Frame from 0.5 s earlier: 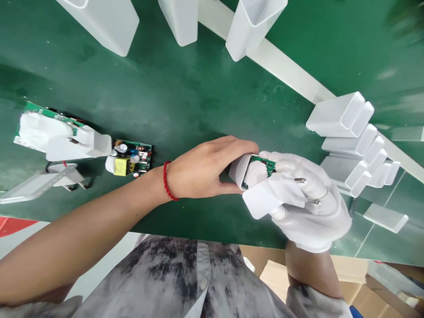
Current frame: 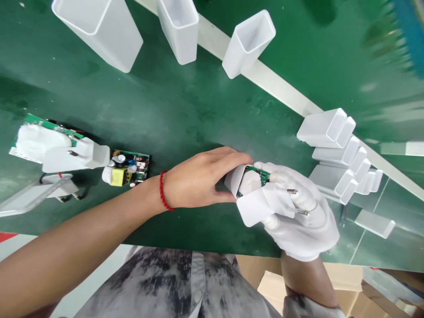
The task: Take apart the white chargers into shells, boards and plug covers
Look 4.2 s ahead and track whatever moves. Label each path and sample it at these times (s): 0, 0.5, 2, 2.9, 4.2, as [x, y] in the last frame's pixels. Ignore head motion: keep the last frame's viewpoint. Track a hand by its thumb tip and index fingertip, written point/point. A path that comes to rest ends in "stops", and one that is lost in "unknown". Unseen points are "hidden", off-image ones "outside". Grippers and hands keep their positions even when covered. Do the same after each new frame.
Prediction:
white charger shell: [235, 180] [234, 180] [248, 177] [252, 178] [255, 179]
circuit board with plug cover: [255, 185] [253, 185] [239, 185] [249, 188] [253, 184]
left hand: [243, 191]/[256, 167] [242, 191]/[256, 167] [248, 196]/[254, 166] [241, 193]/[260, 174] [238, 181]/[245, 176]
right hand: [253, 208]/[284, 183] [256, 210]/[277, 179] [242, 201]/[280, 169] [252, 183]/[262, 154] [259, 180]/[265, 152]

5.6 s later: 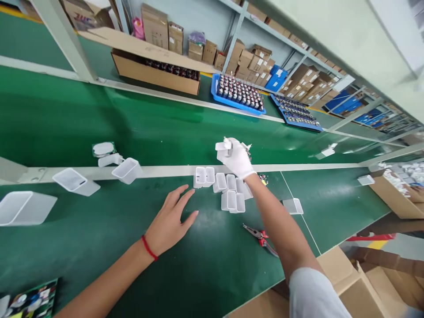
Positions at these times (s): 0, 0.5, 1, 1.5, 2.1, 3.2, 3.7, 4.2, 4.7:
circuit board with plug cover: [227, 145] [285, 160] stops
white charger shell: [199, 177] [199, 177] [203, 178] [172, 222] [163, 235] [159, 235] [158, 235] [157, 233] [144, 248]
circuit board with plug cover: [247, 151] [247, 151] hidden hidden [210, 221] [204, 234] [198, 224] [190, 221] [180, 229]
circuit board with plug cover: [105, 152] [105, 152] [105, 152] [105, 152] [105, 152] [105, 152] [105, 152] [223, 157] [178, 188]
left hand: [195, 209]/[195, 191] [196, 196]/[198, 177] [196, 183]/[200, 165] [174, 234]/[170, 204] [170, 244]/[161, 212] [167, 240]/[160, 213] [167, 242]/[159, 212] [158, 230]/[165, 219] [149, 248]/[156, 236]
right hand: [221, 156]/[224, 144] [243, 147]/[252, 141] unknown

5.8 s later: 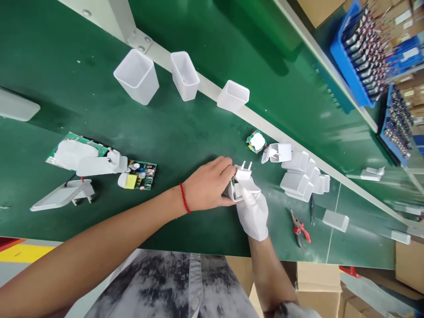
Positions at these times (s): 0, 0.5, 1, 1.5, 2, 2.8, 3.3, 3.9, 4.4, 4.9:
white charger shell: [235, 189] [236, 191] [278, 183] [265, 177] [293, 106] [326, 130] stops
circuit board with plug cover: [243, 179] [245, 183] [276, 158] [266, 156] [307, 91] [342, 119] stops
circuit board with plug cover: [257, 142] [257, 142] [257, 142] [257, 142] [257, 142] [278, 167] [243, 192] [234, 185] [233, 185] [237, 183]
white charger shell: [233, 95] [233, 95] [233, 95] [233, 95] [239, 96] [226, 168] [222, 182] [224, 186] [225, 188] [230, 190]
left hand: [237, 197]/[232, 181] [239, 195]/[232, 180] [247, 208]/[255, 163] [245, 180]/[249, 154] [233, 111]/[247, 86] [232, 184]/[228, 158] [227, 195]/[232, 173] [226, 193]/[232, 173] [226, 192]/[232, 172] [227, 197]/[228, 174]
right hand: [241, 189]/[237, 174] [240, 193]/[245, 173] [278, 170]/[265, 162] [282, 163]/[266, 156] [300, 99]/[306, 92] [273, 181]/[289, 157] [250, 198]/[253, 179] [243, 192]/[244, 183] [239, 193]/[241, 187] [239, 217]/[237, 206]

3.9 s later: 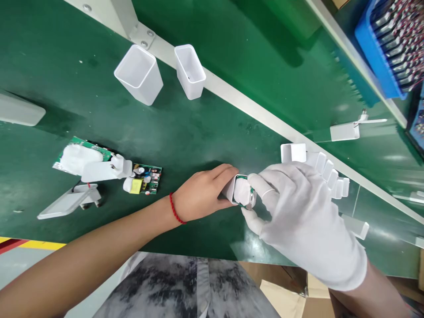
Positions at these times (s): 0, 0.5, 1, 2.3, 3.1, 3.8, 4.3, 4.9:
circuit board with plug cover: [243, 192] [242, 192] [245, 188] [245, 184] [262, 162] [281, 166] [256, 169] [261, 165]
white charger shell: [231, 189] [232, 190] [236, 192] [233, 190] [260, 191] [256, 169] [242, 166] [248, 167]
left hand: [234, 197]/[240, 176] [234, 197]/[239, 176] [234, 201]/[236, 178] [231, 197]/[234, 181] [247, 214]/[253, 177] [231, 186]/[229, 157] [229, 181]/[227, 159] [227, 181]/[226, 162]
right hand: [253, 199]/[254, 189] [248, 200]/[250, 193] [248, 226]/[246, 215] [234, 206]/[242, 187] [286, 186]/[263, 173] [254, 176]/[268, 164] [250, 177]/[255, 163] [261, 175]/[265, 164]

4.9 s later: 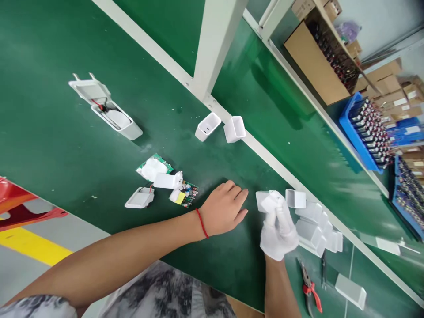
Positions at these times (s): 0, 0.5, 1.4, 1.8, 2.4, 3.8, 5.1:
circuit board with plug cover: [273, 202] [318, 149] [340, 179] stops
white charger shell: [264, 201] [297, 154] [331, 182] stops
tall white charger shell: [235, 129] [235, 129] [234, 129] [246, 152] [178, 150] [239, 204] [240, 203]
circuit board with long plug cover: [184, 193] [184, 193] [184, 193] [185, 194] [186, 196] [258, 208] [252, 202]
left hand: [247, 210]/[246, 193] [247, 210]/[247, 195] [240, 224]/[234, 218] [232, 177]/[247, 144] [200, 185]/[183, 120] [244, 216]/[250, 195] [243, 211]/[252, 192]
right hand: [272, 211]/[277, 203] [308, 153]/[311, 143] [225, 137]/[243, 113] [234, 159]/[258, 132] [187, 205]/[189, 181] [251, 221]/[285, 185] [246, 209]/[262, 187]

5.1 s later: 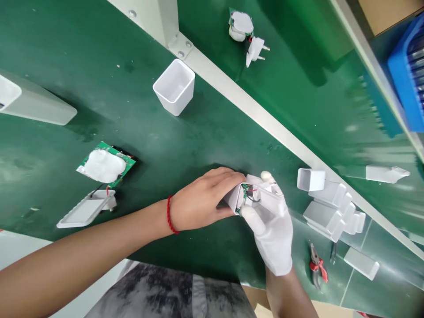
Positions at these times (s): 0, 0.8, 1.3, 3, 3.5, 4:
tall white charger shell: [235, 198] [241, 200] [258, 189] [298, 133] [336, 114] [336, 114]
circuit board with long plug cover: [250, 197] [255, 192] [272, 190] [332, 129] [368, 98] [368, 98]
wide white charger shell: [174, 87] [174, 87] [174, 87] [174, 87] [179, 86] [229, 157]
circuit board with plug cover: [244, 31] [244, 31] [244, 31] hidden [335, 128] [366, 193]
left hand: [239, 206]/[250, 183] [229, 205]/[247, 180] [225, 192]/[234, 166] [232, 207]/[244, 178] [166, 99]/[184, 60] [229, 173]/[232, 146]
right hand: [242, 205]/[266, 172] [233, 206]/[237, 194] [257, 208]/[269, 196] [296, 136]/[304, 128] [322, 131]/[345, 120] [366, 187]/[337, 171]

